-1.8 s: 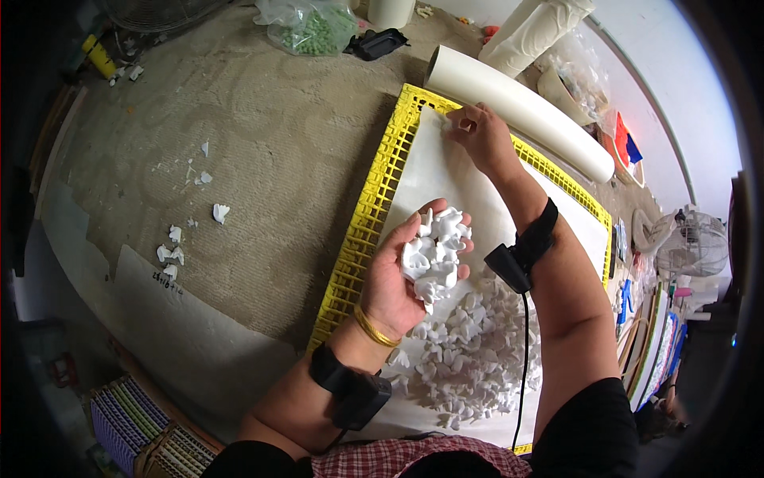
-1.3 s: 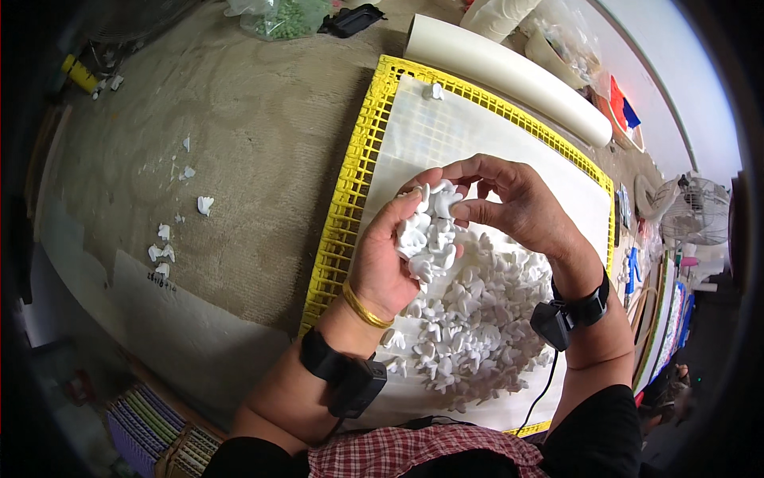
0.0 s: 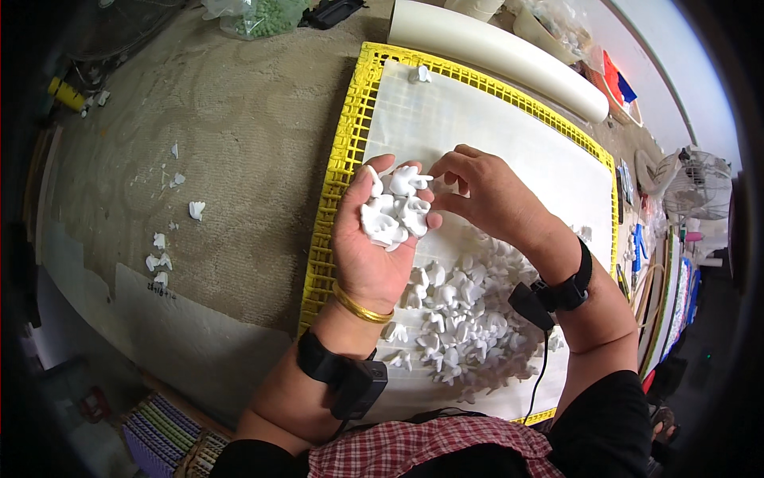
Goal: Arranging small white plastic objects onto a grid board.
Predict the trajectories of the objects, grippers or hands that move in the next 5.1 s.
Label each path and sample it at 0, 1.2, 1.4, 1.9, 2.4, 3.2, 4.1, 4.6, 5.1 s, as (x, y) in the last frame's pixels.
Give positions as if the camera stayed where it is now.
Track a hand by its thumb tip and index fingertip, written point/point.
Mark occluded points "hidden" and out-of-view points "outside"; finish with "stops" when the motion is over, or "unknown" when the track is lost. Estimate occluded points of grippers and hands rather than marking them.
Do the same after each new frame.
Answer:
handful of white plastic pieces: (395, 207) (435, 240) (440, 230) (435, 227) (435, 225) (432, 224) (437, 226) (441, 243) (440, 239)
small white plastic flower: hidden (454, 206) (473, 99) (448, 87) (438, 81) (452, 87) stops
small white plastic flower: hidden hidden hidden hidden hidden hidden hidden (441, 196) (445, 176)
left hand: (361, 173)/(391, 157) (429, 192)/(447, 197) (426, 188)/(447, 195) (419, 193)/(442, 192) (416, 190)/(441, 190) (416, 190)/(441, 189) (417, 192)/(439, 191) (422, 197)/(449, 185) (429, 195)/(449, 190)
right hand: (437, 203)/(439, 178) (460, 225)/(460, 195) (475, 112)/(478, 89) (452, 98)/(457, 83) (425, 86)/(420, 67) (456, 65)/(457, 43) (456, 100)/(453, 82) (449, 220)/(429, 176) (450, 194)/(449, 173)

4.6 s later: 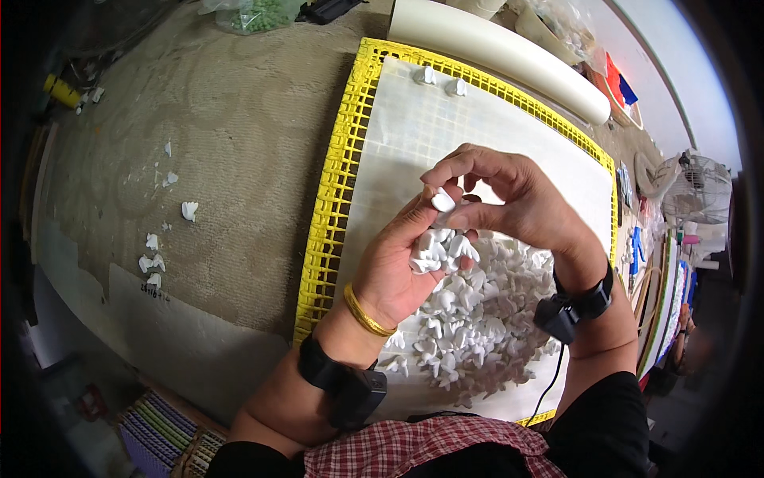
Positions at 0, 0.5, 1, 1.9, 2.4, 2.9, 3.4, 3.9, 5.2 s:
handful of white plastic pieces: (442, 249) (441, 244) (447, 251) (441, 240) (435, 234) (450, 261) (452, 270) (448, 252) (441, 235)
small white plastic flower: (443, 201) (448, 180) (460, 205) (482, 99) (488, 103) stops
small white plastic flower: hidden hidden hidden hidden hidden (465, 200) (478, 211) (506, 113) (510, 113)
left hand: (422, 202)/(451, 189) (430, 200)/(450, 194) (433, 191)/(465, 200) (430, 204)/(449, 200) (425, 202)/(437, 192) (453, 211)/(468, 210) (457, 218)/(473, 231) (452, 221)/(467, 206) (432, 203)/(450, 182)
right hand: (451, 225)/(431, 180) (452, 199)/(452, 177) (467, 216)/(458, 197) (484, 109)/(488, 96) (475, 175)/(461, 142) (472, 213)/(473, 187) (485, 228)/(482, 197) (507, 123)/(511, 105) (501, 104)/(501, 85)

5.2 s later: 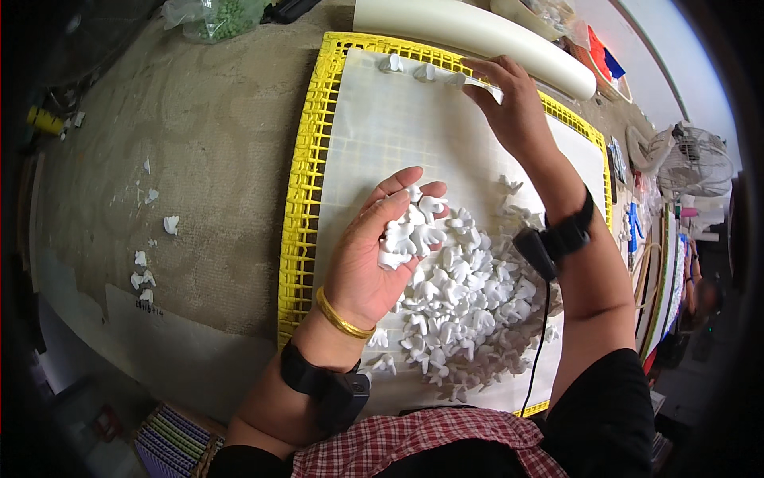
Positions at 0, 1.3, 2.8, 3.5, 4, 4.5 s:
handful of white plastic pieces: (411, 228) (417, 258) (413, 242) stops
small white plastic flower: hidden (447, 217) (494, 98) (506, 99) (505, 100) (497, 102)
left hand: (397, 196)/(417, 172) (433, 210)/(436, 207) (397, 199)/(426, 198) (394, 200)/(423, 195) (394, 198)/(424, 195) (394, 207)/(426, 193)
right hand: (469, 84)/(467, 63) (454, 241)/(449, 202) (479, 100)/(481, 85) (502, 99)/(505, 75) (502, 111)/(505, 93) (498, 111)/(498, 93)

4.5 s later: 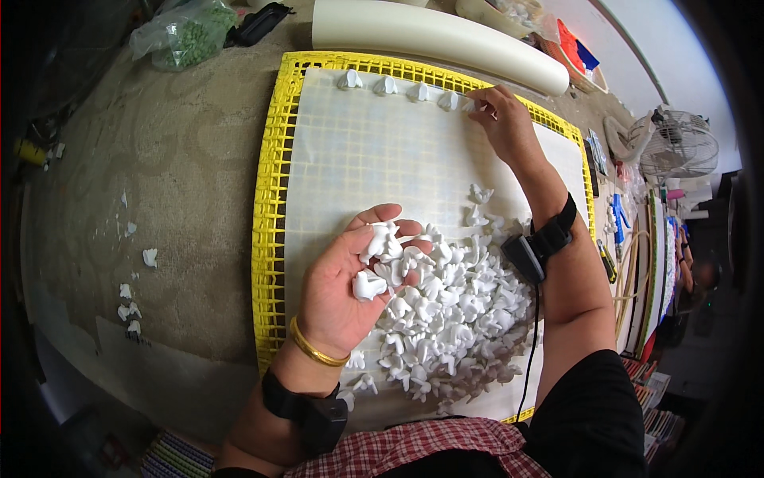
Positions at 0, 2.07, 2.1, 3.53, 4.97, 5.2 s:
handful of white plastic pieces: (386, 258) (396, 273) (397, 273) (390, 264) stops
small white plastic flower: (480, 194) (480, 194) (480, 194) (464, 170) (511, 117) (508, 116)
left hand: (363, 228)/(396, 210) (384, 235)/(415, 221) (385, 234)/(416, 221) (373, 222)/(402, 215) stops
right hand: (472, 116)/(472, 97) (498, 122)/(499, 106) (497, 123)/(498, 106) (467, 181)/(463, 162) (494, 124)/(496, 106) (492, 119)/(493, 105)

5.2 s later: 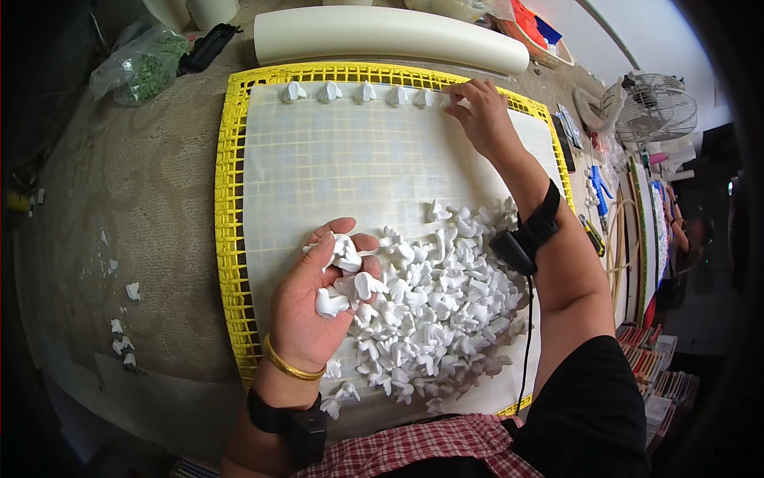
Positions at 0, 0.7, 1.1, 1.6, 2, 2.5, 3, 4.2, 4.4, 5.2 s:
handful of white plastic pieces: (346, 272) (345, 271) (348, 271) (344, 271) (345, 271) (342, 264) (340, 255) (317, 271) (310, 267) (332, 262)
small white plastic flower: (438, 212) (438, 212) (438, 212) (438, 198) (420, 161) (419, 133) (275, 100) (259, 127) stops
small white plastic flower: hidden hidden hidden hidden hidden hidden hidden (304, 226) (302, 224) (302, 118)
left hand: (321, 238)/(349, 224) (321, 238)/(349, 221) (321, 238)/(351, 223) (317, 235)/(347, 221) (318, 236)/(349, 221) (316, 236)/(345, 213) (312, 228)/(337, 205) (275, 221)/(317, 209) (280, 229)/(299, 218) (293, 228)/(314, 204)
right hand: (449, 109)/(448, 95) (472, 113)/(471, 99) (476, 106)/(477, 88) (440, 208)/(435, 191) (423, 164)/(420, 151) (425, 146)/(422, 121) (287, 109)/(279, 83) (312, 236)/(302, 213) (307, 244)/(305, 222) (312, 125)/(306, 108)

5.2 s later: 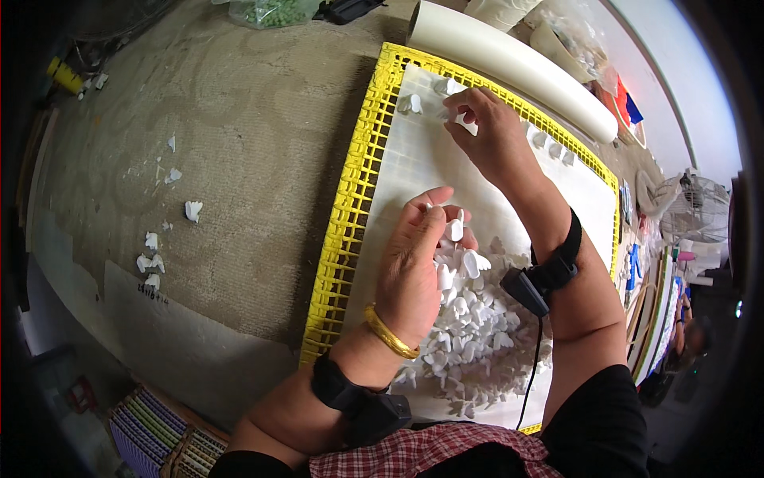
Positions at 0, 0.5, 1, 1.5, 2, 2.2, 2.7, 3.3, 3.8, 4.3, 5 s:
handful of white plastic pieces: (456, 251) (449, 248) (450, 254) (458, 262) (458, 266) (456, 265) (459, 283) (454, 265) (452, 259) (458, 275) (455, 281)
small white plastic flower: hidden (449, 227) (466, 215) (486, 139) (468, 127) stops
small white plastic flower: hidden hidden hidden (449, 229) (454, 231) (451, 227) (484, 224) (513, 144) (494, 139) (505, 140) (505, 140)
small white plastic flower: hidden hidden hidden hidden hidden hidden hidden hidden (449, 238) (461, 235) (487, 245)
left hand: (434, 208)/(453, 195) (424, 201)/(440, 198) (451, 212)/(449, 196) (437, 207)/(467, 205) (436, 205)/(475, 217) (427, 199)/(477, 228) (457, 216)/(477, 229) (450, 217)/(471, 213) (434, 214)/(465, 210) (438, 205)/(483, 208) (480, 237)/(475, 215)
right hand: (454, 124)/(454, 106) (456, 135)/(457, 106) (475, 225)/(473, 197) (488, 150)/(493, 131) (473, 135)/(477, 120) (475, 178)/(469, 146) (479, 246)/(475, 204) (511, 154)/(514, 133) (501, 148)/(492, 129) (474, 245)/(461, 226) (498, 262)/(493, 231)

